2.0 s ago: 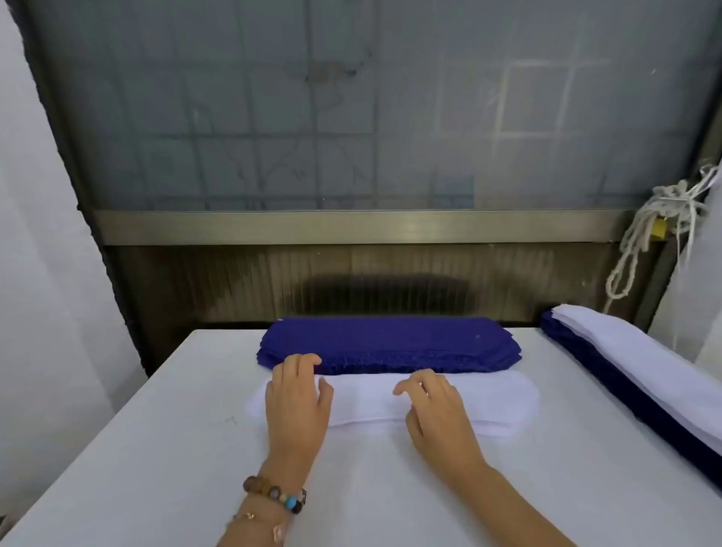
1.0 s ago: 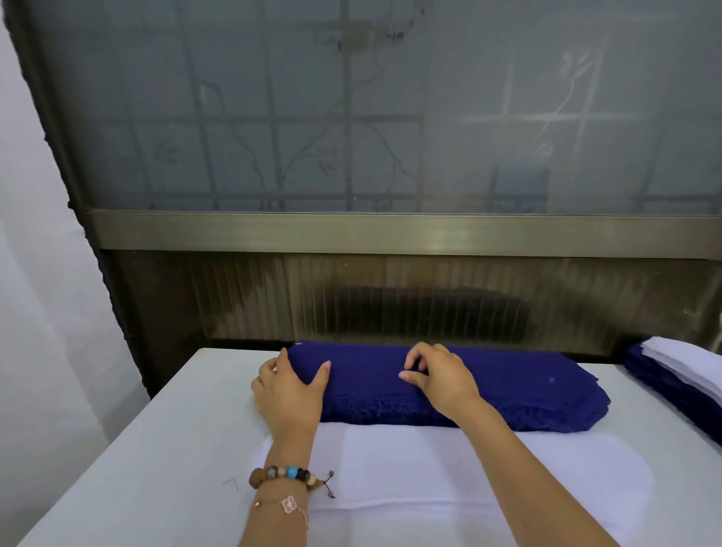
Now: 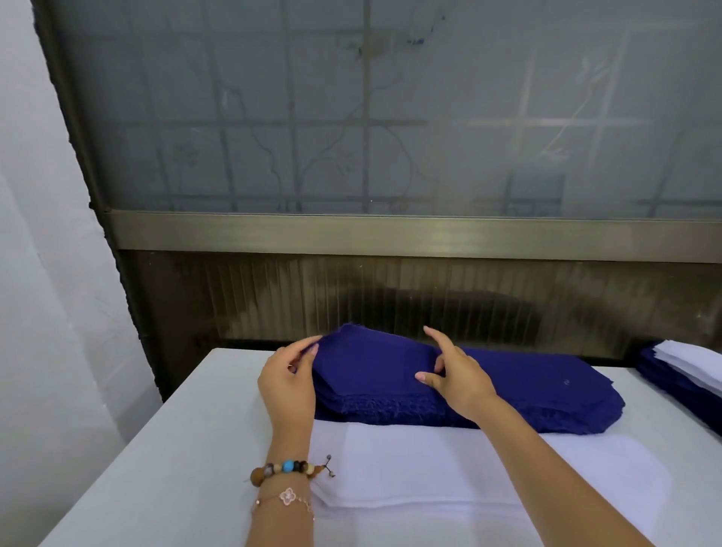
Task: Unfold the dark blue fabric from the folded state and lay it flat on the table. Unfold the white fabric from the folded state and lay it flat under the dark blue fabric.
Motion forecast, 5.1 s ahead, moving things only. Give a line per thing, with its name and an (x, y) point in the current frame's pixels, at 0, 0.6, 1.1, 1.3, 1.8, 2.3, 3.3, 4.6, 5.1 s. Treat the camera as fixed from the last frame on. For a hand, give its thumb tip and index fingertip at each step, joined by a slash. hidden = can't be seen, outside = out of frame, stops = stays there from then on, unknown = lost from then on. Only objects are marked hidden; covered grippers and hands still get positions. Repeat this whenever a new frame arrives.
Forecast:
dark blue fabric piece: (460, 376) (442, 370) (446, 377) (449, 375) (468, 403) outside outside outside outside
left hand: (310, 347)/(311, 338) (307, 358)/(298, 348) (307, 360)/(299, 353) (308, 352)/(297, 351) (281, 384)/(284, 391) (255, 523)/outside (269, 527)/(267, 529) (343, 440)/(316, 418) (330, 448)/(320, 443)
right hand: (416, 374)/(426, 327) (510, 370)/(523, 357) (566, 369)/(589, 379) (576, 361)/(592, 377) (657, 389)/(646, 403) outside outside/(705, 546) (531, 460)/(533, 446) (529, 458)/(537, 456)

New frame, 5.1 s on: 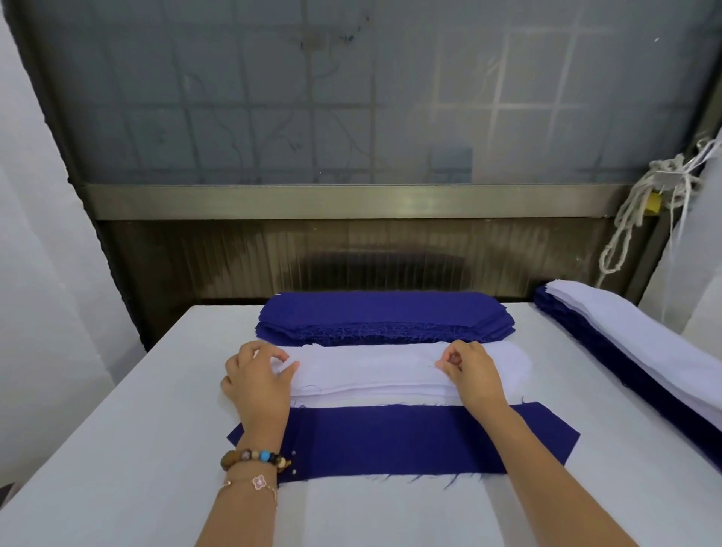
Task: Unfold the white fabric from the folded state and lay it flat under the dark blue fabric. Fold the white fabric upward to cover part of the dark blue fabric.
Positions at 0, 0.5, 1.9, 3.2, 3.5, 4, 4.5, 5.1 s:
thin white fabric piece: (393, 367) (392, 366) (399, 356) (397, 424) (396, 437) stops
left hand: (292, 362)/(283, 359) (282, 361)/(300, 358) (276, 345)/(274, 354) (258, 394)/(246, 413) (252, 414)/(229, 420) (254, 413)/(239, 431) (253, 410)/(243, 425) (243, 416)/(249, 406)
right hand: (438, 359)/(443, 357) (437, 361)/(426, 324) (525, 341)/(527, 348) (532, 401)/(540, 409) (526, 414)/(540, 422) (532, 405)/(540, 410) (535, 403)/(542, 411) (550, 412)/(541, 394)

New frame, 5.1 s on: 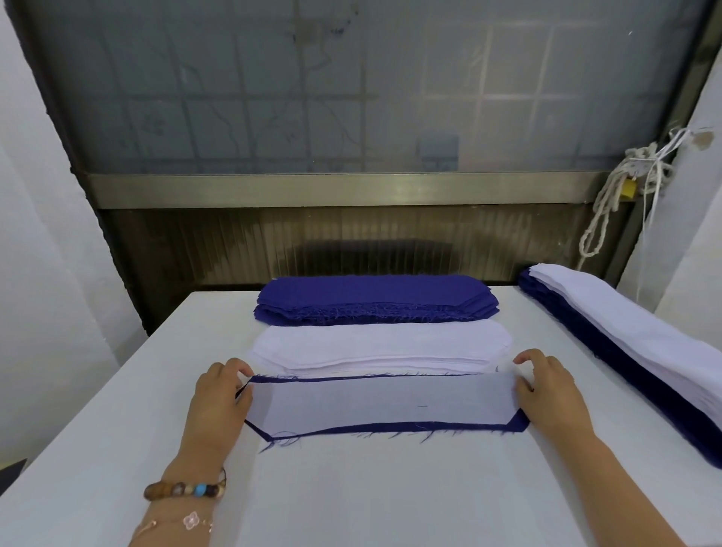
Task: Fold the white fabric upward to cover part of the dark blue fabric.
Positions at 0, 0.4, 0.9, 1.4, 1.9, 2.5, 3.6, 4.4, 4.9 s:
left hand: (244, 388)/(249, 378) (256, 370)/(256, 372) (317, 336)/(312, 334) (301, 341)/(296, 336) (300, 352)/(309, 330) (307, 332)/(297, 329) (289, 341)/(283, 337) (283, 330)/(280, 350) (269, 330)/(265, 329)
right hand: (526, 381)/(519, 365) (516, 358)/(510, 352) (418, 342)/(421, 339) (418, 340)/(423, 341) (420, 337)/(420, 318) (419, 339)/(408, 319) (451, 337)/(465, 323) (500, 324)/(513, 322) (512, 333)/(519, 332)

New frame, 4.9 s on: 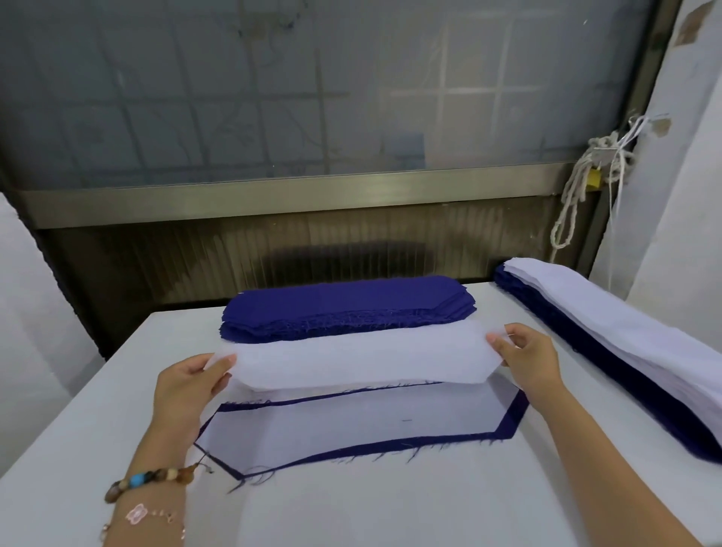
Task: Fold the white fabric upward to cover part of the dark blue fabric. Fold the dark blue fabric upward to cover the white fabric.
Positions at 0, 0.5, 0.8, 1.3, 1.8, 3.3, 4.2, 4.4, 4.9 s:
thin white fabric piece: (359, 359) (362, 400) (366, 410) (366, 418) (367, 419) (360, 422) stops
left hand: (232, 351)/(228, 350) (235, 406)/(231, 418) (240, 407)/(215, 423) (225, 410)/(224, 415) (217, 414)/(217, 403) (292, 301)/(301, 289) (317, 293)/(312, 290) (321, 292)/(318, 279) (324, 295)/(323, 286)
right hand: (490, 333)/(497, 331) (502, 371)/(503, 377) (495, 372)/(503, 379) (490, 382)/(497, 385) (502, 387)/(492, 367) (390, 297)/(377, 285) (364, 293)/(367, 293) (365, 290)/(368, 285) (364, 295)/(355, 268)

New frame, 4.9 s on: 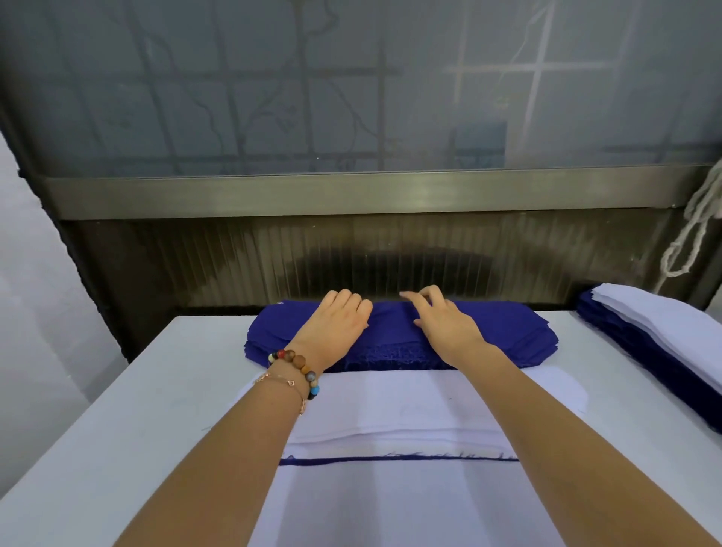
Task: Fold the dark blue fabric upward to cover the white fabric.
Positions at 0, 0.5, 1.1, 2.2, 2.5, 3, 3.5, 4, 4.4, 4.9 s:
dark blue fabric piece: (398, 324) (398, 322) (400, 321) (391, 318) (394, 315) (405, 353) (413, 448) (409, 465) (410, 490) (406, 489)
left hand: (368, 318)/(367, 305) (368, 320)/(364, 307) (361, 318)/(365, 301) (288, 315)/(276, 319) (267, 298)/(267, 314) (246, 340)/(248, 356) (234, 437)/(236, 445) (217, 455)/(219, 463) (233, 491)/(216, 499) (229, 465)/(206, 494)
right hand: (416, 319)/(406, 285) (416, 316)/(405, 299) (416, 315)/(407, 284) (497, 320)/(521, 322) (517, 310)/(531, 325) (575, 353)/(570, 362) (618, 431)/(612, 436) (633, 447)/(630, 461) (620, 478)/(619, 484) (609, 473)/(621, 480)

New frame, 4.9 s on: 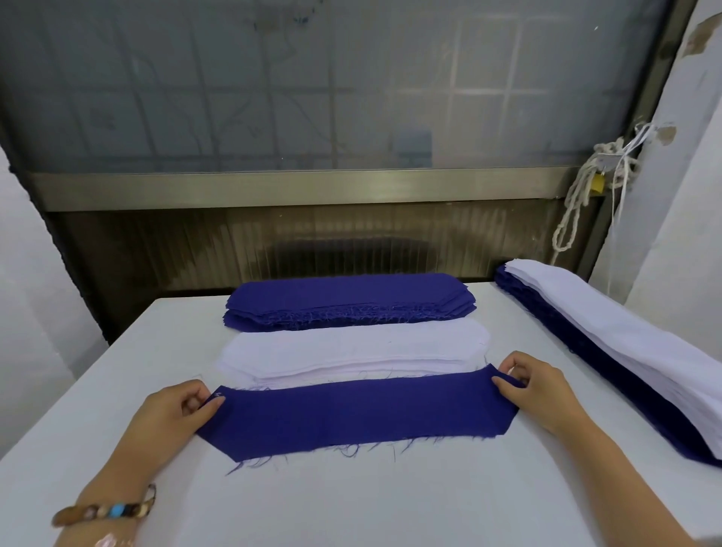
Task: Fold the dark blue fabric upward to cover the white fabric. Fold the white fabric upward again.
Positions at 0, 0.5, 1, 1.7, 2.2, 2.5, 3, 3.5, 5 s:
left hand: (218, 398)/(201, 418) (220, 403)/(200, 418) (205, 412)/(215, 395) (243, 416)/(237, 411) (269, 326)/(275, 309) (326, 288)/(330, 283) (335, 280)/(327, 275) (338, 286)/(339, 274) (263, 293)/(244, 286)
right hand: (496, 380)/(502, 382) (504, 385)/(494, 373) (503, 381)/(491, 373) (482, 391)/(479, 388) (429, 320)/(421, 310) (363, 291)/(356, 280) (348, 287)/(353, 280) (347, 287)/(353, 282) (438, 286)/(455, 283)

